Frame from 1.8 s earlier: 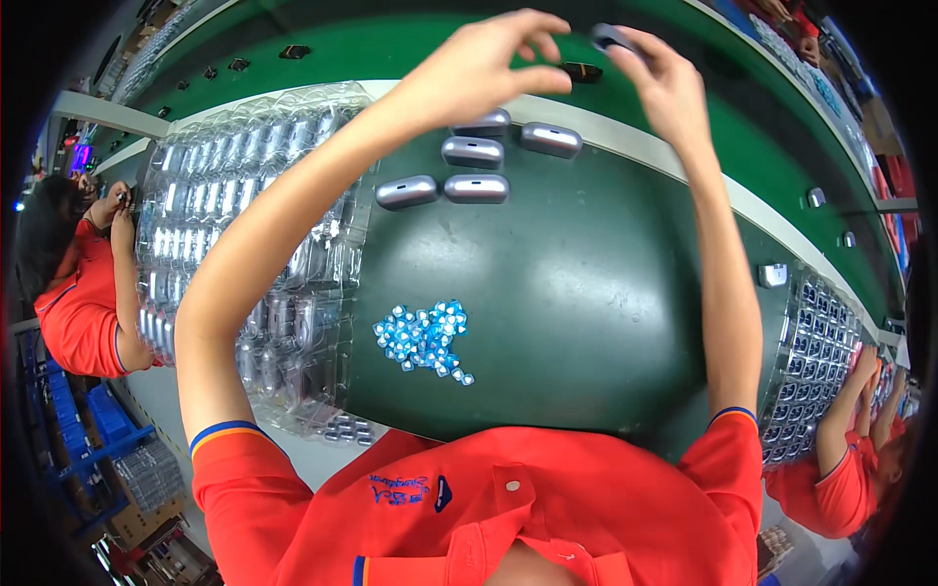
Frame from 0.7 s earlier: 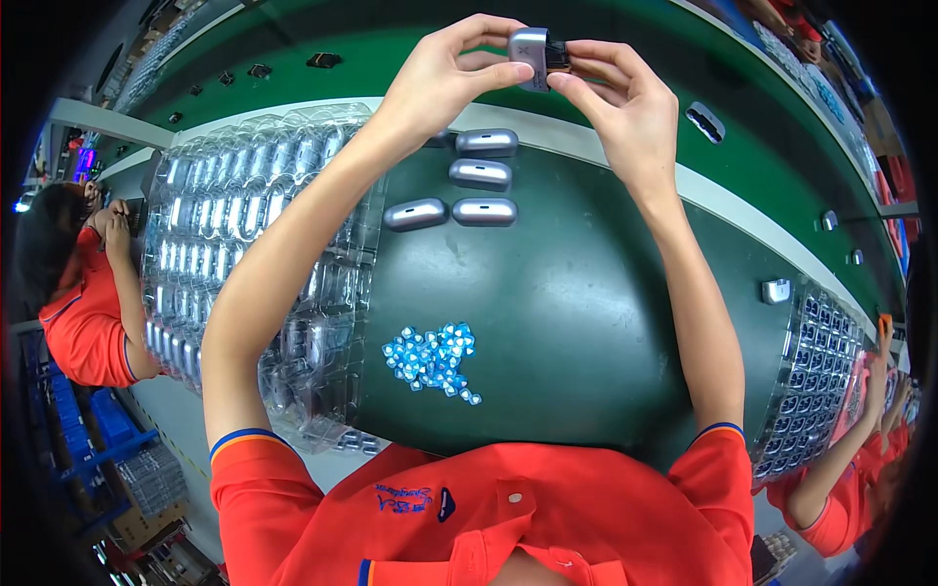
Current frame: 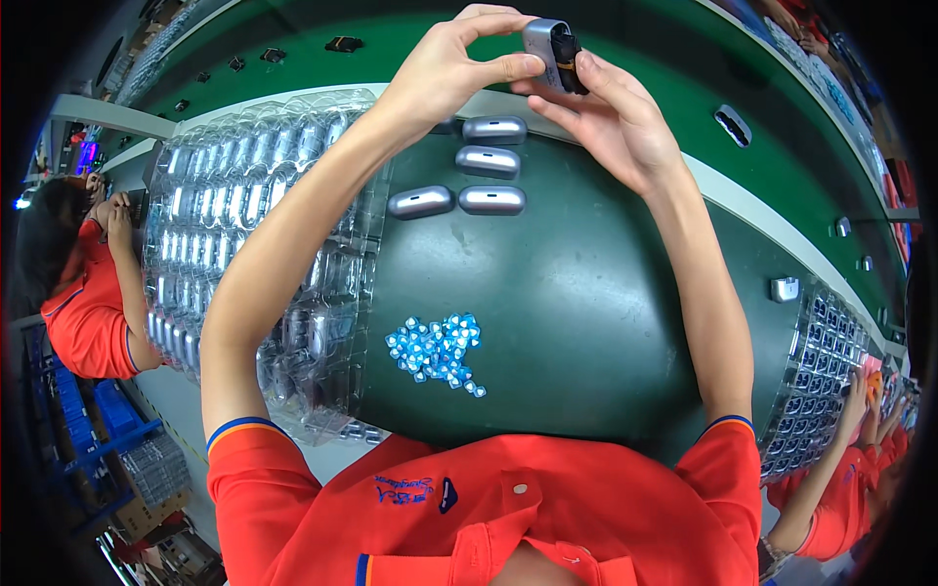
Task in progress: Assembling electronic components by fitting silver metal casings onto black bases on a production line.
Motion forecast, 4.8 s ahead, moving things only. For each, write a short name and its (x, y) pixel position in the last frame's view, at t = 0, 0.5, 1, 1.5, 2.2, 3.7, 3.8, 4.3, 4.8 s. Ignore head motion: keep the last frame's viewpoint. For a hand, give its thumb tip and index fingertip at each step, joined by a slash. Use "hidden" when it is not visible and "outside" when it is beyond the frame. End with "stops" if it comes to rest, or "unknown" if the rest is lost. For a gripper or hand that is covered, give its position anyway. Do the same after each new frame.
silver metal casing: (545, 53) (551, 64) (554, 70) (626, 84) (726, 122) stops
silver metal casing: (494, 129) (494, 129) (494, 129) (497, 129) (527, 49) (604, 60) stops
silver metal casing: (487, 161) (487, 161) (487, 161) (487, 161) (487, 161) (497, 162) (500, 161) (471, 84) (446, 18)
black plastic base: hidden hidden hidden (598, 72) (560, 46) hidden hidden hidden hidden
black plastic base: (344, 44) (344, 44) (344, 44) (344, 44) (344, 44) (344, 44) (344, 44) (424, 20) (482, 46)
left hand: (538, 78)/(547, 35) (547, 81)/(555, 43) (551, 79)/(557, 47) (510, 132)/(500, 111) (529, 60)/(528, 34) (488, 170)/(495, 148) (492, 170)/(499, 150) (468, 99)/(474, 65) (437, 29)/(433, 5)
right hand: (584, 56)/(543, 49) (567, 61)/(530, 54) (564, 66)/(537, 63) (623, 69)/(644, 57) (567, 69)/(575, 36) (512, 40)/(539, 42) (479, 36)/(510, 43) (458, 39)/(469, 18) (525, 68)/(513, 39)

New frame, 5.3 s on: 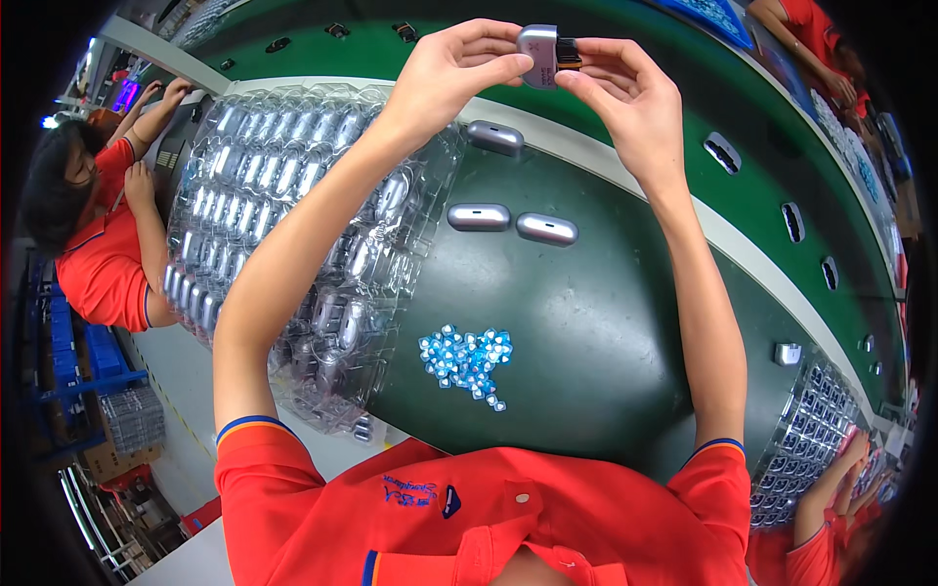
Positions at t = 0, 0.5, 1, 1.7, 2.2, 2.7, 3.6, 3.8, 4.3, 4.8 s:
silver metal casing: (538, 56) (550, 69) (554, 77) (683, 134) stops
silver metal casing: (495, 138) (495, 138) (495, 138) (514, 125) (508, 58) (522, 63) (450, 66) (397, 81) (638, 90) (663, 105)
silver metal casing: (478, 217) (478, 217) (478, 217) (478, 217) (478, 217) (478, 217) (478, 217) (478, 217) (478, 217) (502, 188)
black plastic base: (567, 54) (559, 75) (551, 78) hidden hidden hidden hidden hidden hidden hidden
black plastic base: (422, 44) (422, 44) (422, 44) (520, 57) (573, 59) (553, 61) (578, 84) hidden hidden hidden
black plastic base: (406, 31) (406, 31) (406, 31) (406, 31) (406, 31) (406, 31) (406, 31) (406, 31) (406, 31) (506, 53)
left hand: (525, 60)/(522, 34) (537, 74)/(537, 43) (541, 85)/(551, 45) (515, 136)/(523, 115) (516, 64)/(525, 34) (520, 65)/(523, 36) (541, 79)/(556, 50) (545, 87)/(567, 60) (512, 181)/(522, 145) (494, 204)/(500, 178)
right hand: (564, 79)/(576, 44) (583, 66)/(551, 58) (563, 73)/(534, 72) (526, 68)/(534, 49) (587, 86)/(590, 57) (560, 81)/(570, 50) (591, 83)/(540, 67) (585, 82)/(535, 69) (652, 97)/(653, 75) (537, 63)/(542, 47)

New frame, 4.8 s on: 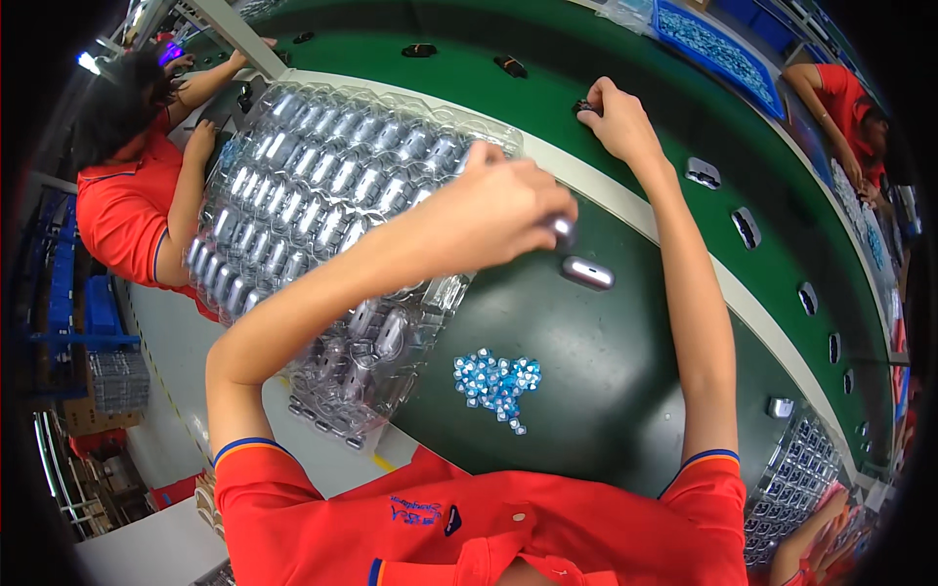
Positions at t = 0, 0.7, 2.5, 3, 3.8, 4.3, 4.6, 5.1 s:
silver metal casing: (557, 229) (589, 123) hidden hidden hidden hidden hidden hidden
black plastic base: (586, 108) (656, 166) hidden hidden hidden hidden hidden hidden
black plastic base: (510, 64) hidden hidden hidden hidden (656, 107) (668, 128) (605, 112)
left hand: (545, 241)/(553, 218) (578, 120)/(581, 92) (321, 270)/(306, 241) (307, 270)/(301, 252) (355, 283)/(339, 268) (336, 341)/(330, 325) (246, 303)/(240, 286) (244, 307)/(229, 295)
right hand: (590, 111)/(596, 96) (614, 148)/(620, 117) (638, 112)/(644, 100) unknown

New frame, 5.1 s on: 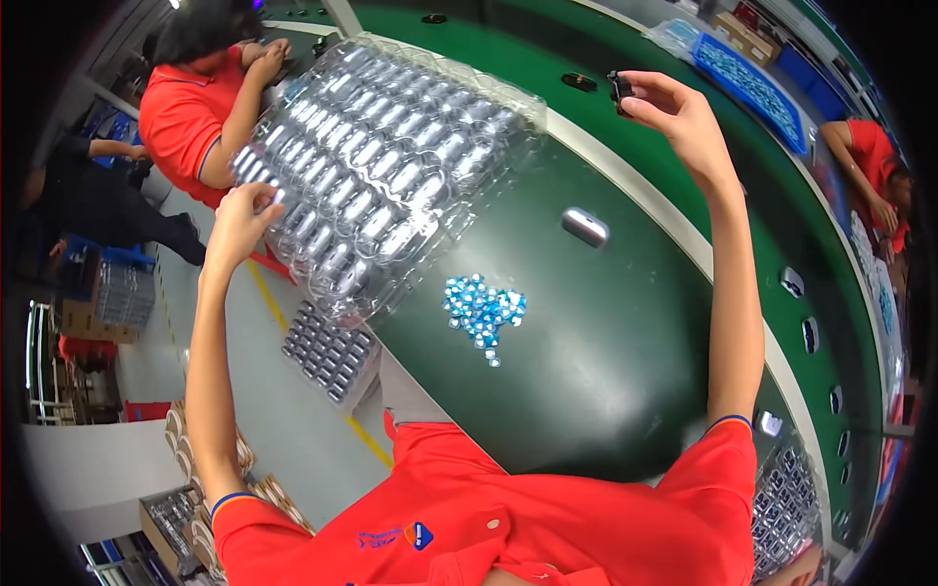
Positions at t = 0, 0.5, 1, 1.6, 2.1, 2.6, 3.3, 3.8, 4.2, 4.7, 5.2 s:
silver metal casing: (585, 226) (585, 226) (585, 226) (585, 226) (585, 226) (594, 236) (599, 155) (613, 169) (624, 180) (627, 178) (733, 243)
silver metal casing: (274, 198) (406, 130) (437, 134) (432, 187) (358, 182) (363, 194) (363, 194) (363, 194) hidden hidden hidden
black plastic base: (620, 91) (528, 116) (535, 104) (557, 120) (621, 123) (730, 140) (626, 156) (628, 160) (648, 192) hidden hidden
left hand: (277, 207)/(266, 195) (416, 139)/(411, 97) (451, 147)/(443, 88) (438, 187)/(440, 138) (356, 186)/(361, 154) (581, 230)/(598, 213) (599, 174)/(593, 130) unknown
right hand: (627, 101)/(621, 80) (543, 135)/(537, 90) (545, 137)/(544, 79) (557, 132)/(553, 81) (630, 145)/(634, 102) (735, 156)/(741, 118) (630, 181)/(639, 143) (626, 183)/(638, 156) (644, 189)/(611, 158) (647, 194)/(619, 168) (565, 251)/(552, 233)

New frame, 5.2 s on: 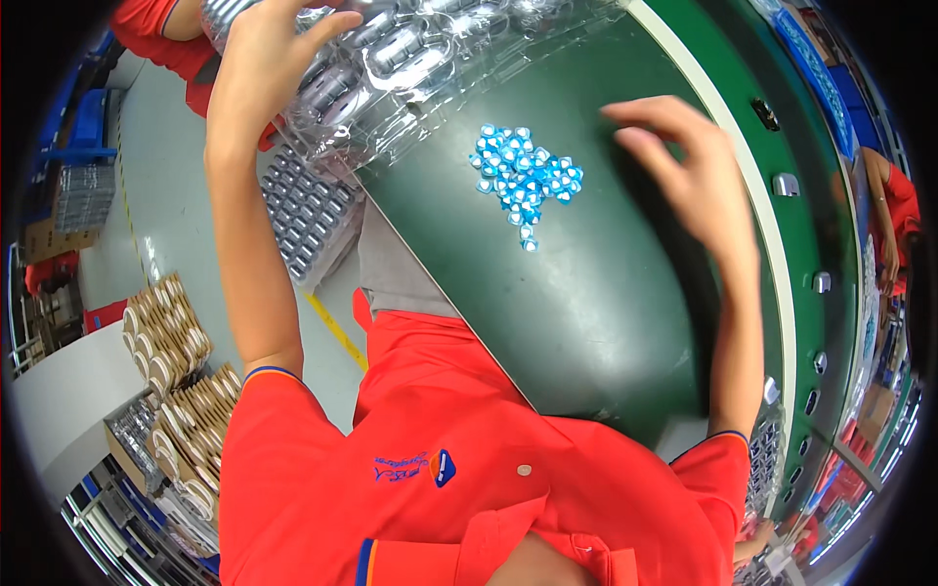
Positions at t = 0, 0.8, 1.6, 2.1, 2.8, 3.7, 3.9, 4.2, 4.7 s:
silver metal casing: hidden (702, 44) (708, 103) (709, 55) (688, 45) (718, 91) (731, 86) (727, 82) (784, 137)
black plastic base: (765, 113) (765, 113) (765, 113) (784, 178) (725, 66) (738, 113) (752, 106) (743, 87) hidden
left hand: (354, 26)/outside (690, 33)/(703, 18) (690, 85)/(721, 78) (683, 42)/(702, 28) (671, 38)/(688, 20) (702, 74)/(722, 62) (719, 69)/(738, 60) (710, 67)/(734, 63) outside
right hand: (633, 135)/(620, 111) (737, 97)/(721, 85) (697, 103)/(688, 80) (800, 173)/(797, 196) (709, 80)/(720, 62) (759, 116)/(692, 67) (770, 118)/(702, 72) (755, 96)/(700, 57) (785, 132)/(788, 120)

